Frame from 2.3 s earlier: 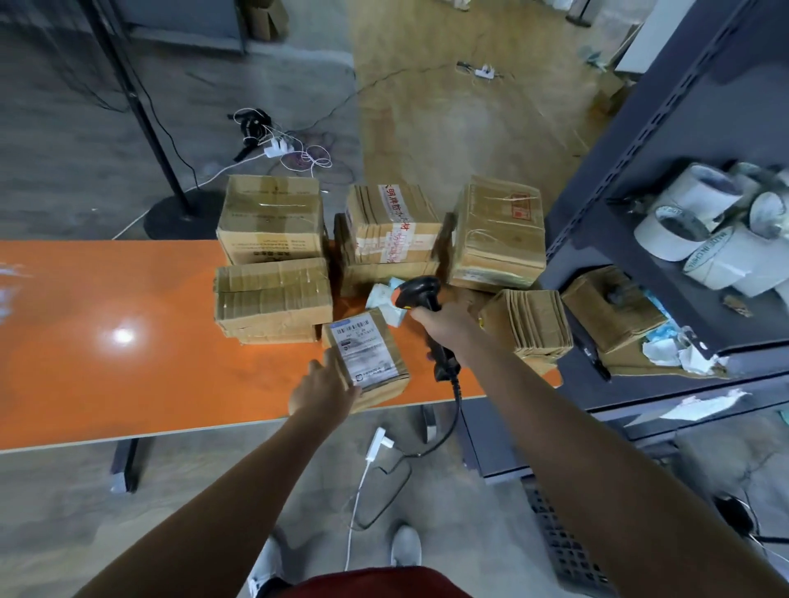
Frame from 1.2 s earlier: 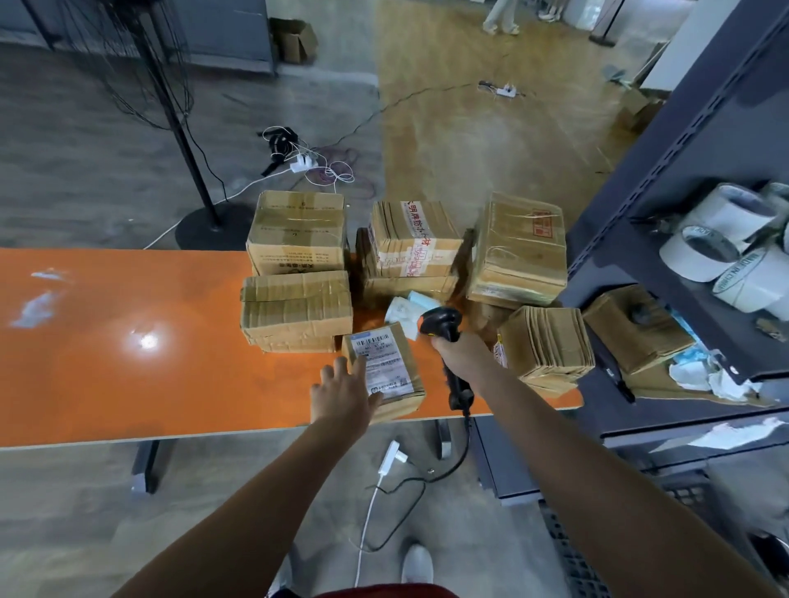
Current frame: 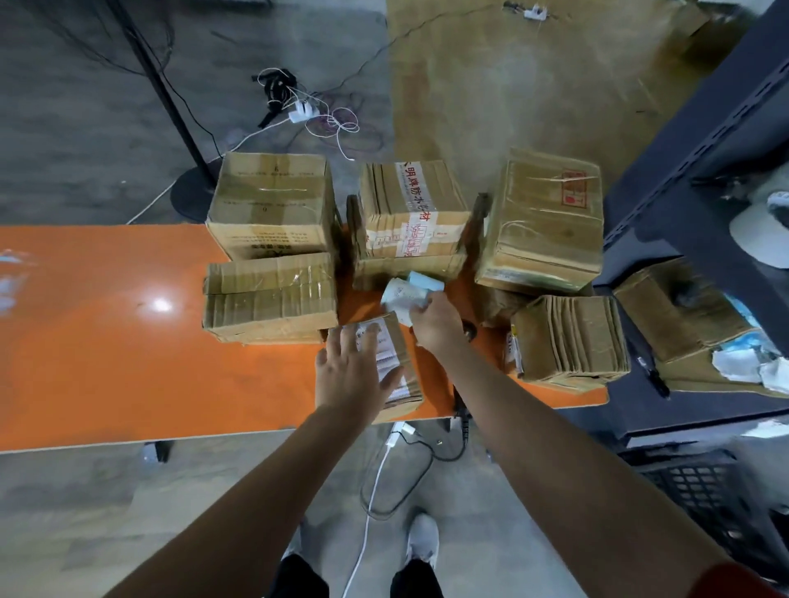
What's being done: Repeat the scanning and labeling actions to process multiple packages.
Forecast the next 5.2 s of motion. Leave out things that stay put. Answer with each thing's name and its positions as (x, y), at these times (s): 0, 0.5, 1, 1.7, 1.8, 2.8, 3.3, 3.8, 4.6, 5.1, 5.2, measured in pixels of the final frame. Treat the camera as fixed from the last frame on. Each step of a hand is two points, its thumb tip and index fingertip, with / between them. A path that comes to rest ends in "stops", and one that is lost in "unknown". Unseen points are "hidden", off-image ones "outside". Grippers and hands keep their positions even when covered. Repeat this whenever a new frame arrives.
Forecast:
roll of labels with blue backing: (412, 295) (403, 295) (434, 297) (409, 306) (411, 308) (402, 306) (399, 306) (399, 309) (407, 310) (435, 295) (431, 299)
left hand: (401, 361)/(370, 319) (392, 350)/(366, 313) (418, 303)/(417, 306) (392, 312)/(393, 310) (390, 303)/(395, 303) (388, 303)/(388, 306) (377, 302)/(378, 306) (372, 304)/(375, 307) (368, 302)/(378, 303) (363, 300)/(373, 301) (356, 303)/(364, 302)
right hand: (415, 304)/(427, 297) (406, 299)/(417, 287) (447, 283)/(444, 276) (429, 312)/(428, 274) (430, 307)/(425, 282) (423, 303)/(425, 281) (422, 297)/(424, 286) (426, 309)/(424, 315) (428, 295)/(430, 283) (453, 294)/(461, 276) (443, 296)/(445, 283)

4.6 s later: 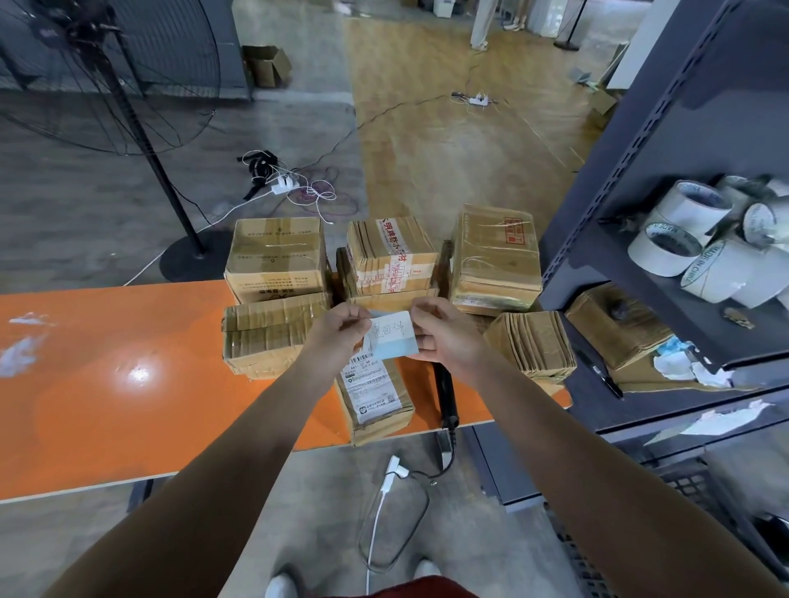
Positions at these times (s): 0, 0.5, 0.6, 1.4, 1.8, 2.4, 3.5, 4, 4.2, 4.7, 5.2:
small cardboard box with shipping label: (374, 393) (374, 393) (374, 393) (374, 393) (374, 393) (374, 393) (376, 385) (432, 408) (511, 507) outside hidden
roll of labels with blue backing: (393, 334) (415, 323) (411, 326) (402, 367) stops
small white sticker label: (383, 330) (378, 329) (374, 332) (363, 374) (368, 399) (361, 409) (366, 409) (409, 424) (482, 513) outside hidden
left hand: (363, 321)/(372, 320) (359, 322)/(366, 321) (352, 325)/(359, 324) (346, 374)/(351, 366) (350, 401)/(351, 393) (343, 407)/(326, 401) (382, 439)/(364, 397) (421, 469)/(401, 397) (486, 571)/(474, 464) outside unknown
right hand: (409, 312)/(410, 305) (429, 315)/(433, 301) (421, 318)/(422, 307) (394, 351)/(396, 359) (381, 386)/(382, 385) (374, 395)/(376, 397) (391, 379)/(404, 371) (451, 412)/(479, 399) (539, 518)/(569, 507) outside unknown

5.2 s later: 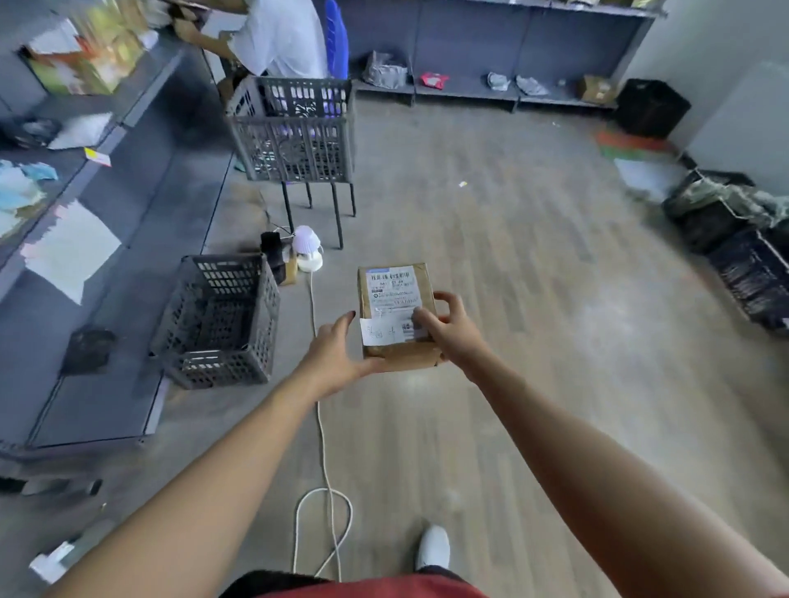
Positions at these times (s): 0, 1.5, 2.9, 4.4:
small cardboard box with shipping label: (398, 314) (195, 168) (209, 339) (227, 175)
small white sticker label: (382, 330) (200, 185) (216, 346) (231, 178)
left hand: (393, 366)/(353, 311) (217, 186)/(161, 200) (224, 336)/(187, 351) (227, 184)/(164, 180)
right hand: (414, 310)/(429, 296) (193, 154)/(188, 154) (206, 332)/(199, 330) (207, 165)/(164, 148)

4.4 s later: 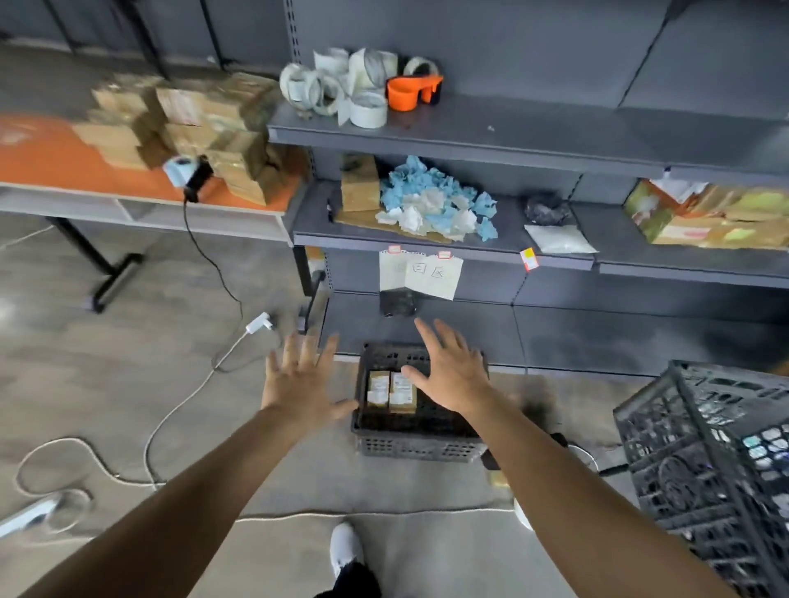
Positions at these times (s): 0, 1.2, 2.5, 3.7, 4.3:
oblong taped cardboard box: (111, 131) (111, 131) (117, 124) (116, 132) (127, 166)
left hand: (359, 395)/(335, 326) (33, 250)/outside (98, 132)/(93, 111) (91, 109)/(91, 121) (108, 157)/(107, 157)
right hand: (403, 366)/(420, 316) (64, 236)/(80, 189) (117, 127)/(142, 117) (124, 103)/(144, 125) (134, 150)/(151, 156)

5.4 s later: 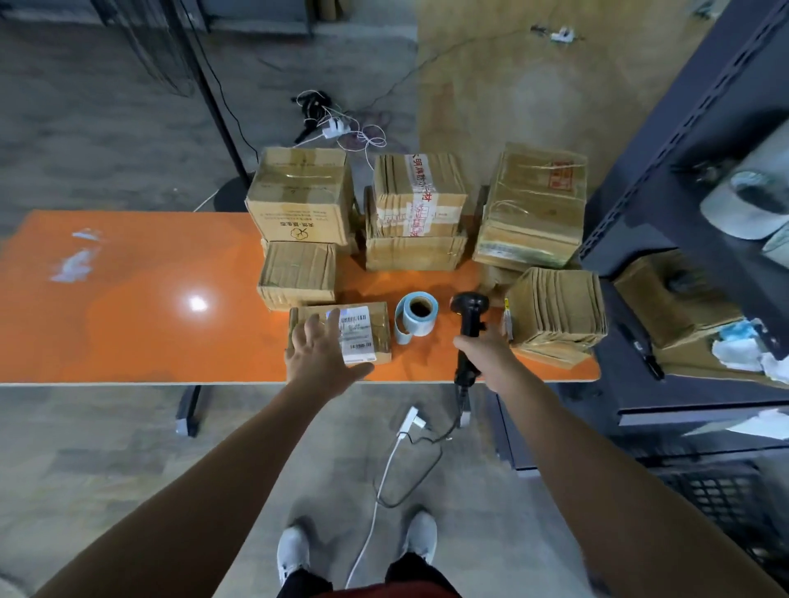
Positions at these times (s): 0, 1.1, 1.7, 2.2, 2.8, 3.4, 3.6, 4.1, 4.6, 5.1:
black handheld barcode scanner: (469, 333) (367, 357) (449, 337) (454, 324) (453, 357) stops
roll of labels with blue backing: (417, 314) (417, 314) (417, 314) (417, 314) (410, 309) (406, 310) (396, 291) (360, 282) (340, 280) (349, 283)
left hand: (371, 365)/(333, 306) (313, 391)/(295, 319) (366, 370)/(344, 305) (398, 357)/(373, 300) (389, 350)/(363, 301) (379, 342)/(354, 302) (374, 296)/(367, 301) (352, 292)/(349, 291) (328, 294)/(335, 286) (332, 293)/(338, 288)
right hand: (456, 347)/(464, 343) (356, 351)/(362, 366) (436, 340)/(444, 345) (447, 330)/(452, 333) (390, 313)/(412, 302) (416, 308)/(420, 297) (407, 291)/(422, 281) (377, 276)/(385, 265) (367, 261)/(365, 251) (375, 267)/(380, 259)

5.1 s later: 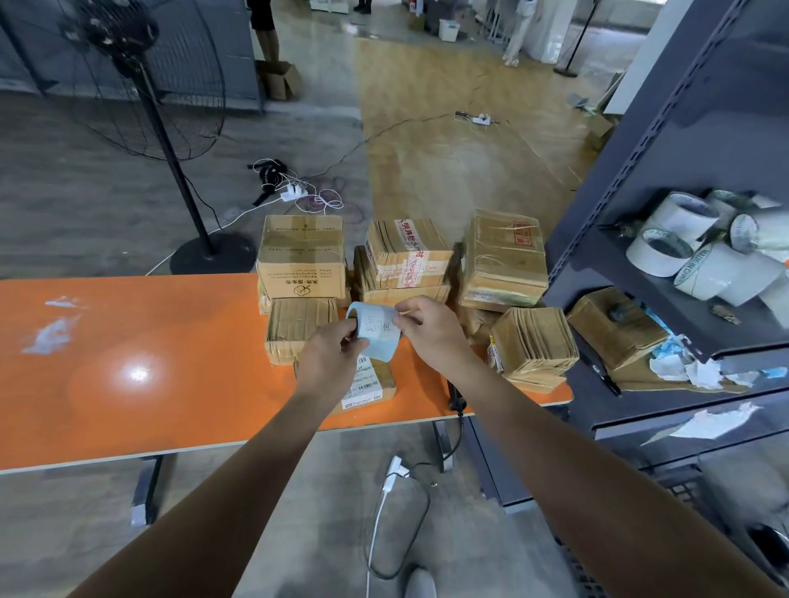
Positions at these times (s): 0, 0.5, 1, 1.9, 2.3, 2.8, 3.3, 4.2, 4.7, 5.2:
roll of labels with blue backing: (374, 329) (377, 334) (389, 344) (414, 375) (421, 372) (421, 372) (421, 372) (421, 372) (421, 372) hidden
oblong taped cardboard box: (350, 382) (350, 382) (350, 382) (350, 382) (350, 382) (350, 382) (350, 382) (351, 378) (352, 364) (455, 404)
small white sticker label: hidden hidden (379, 337) (384, 370) (365, 378) (334, 390) (315, 395) (327, 394) (323, 383) (414, 403)
left hand: (361, 339)/(364, 334) (361, 340)/(360, 315) (363, 328)/(369, 324) (368, 379)/(373, 373) (351, 385)/(350, 374) (320, 402)/(326, 401) (295, 401)/(290, 399) (317, 414)/(310, 381) (346, 396)/(304, 369) (430, 428)/(412, 386)
right hand: (396, 314)/(397, 307) (397, 314)/(401, 316) (399, 347)/(406, 320) (416, 380)/(416, 358) (390, 365)/(389, 369) (354, 378)/(354, 385) (333, 382)/(336, 390) (368, 361)/(389, 345) (366, 359)/(386, 329) (457, 440)/(521, 395)

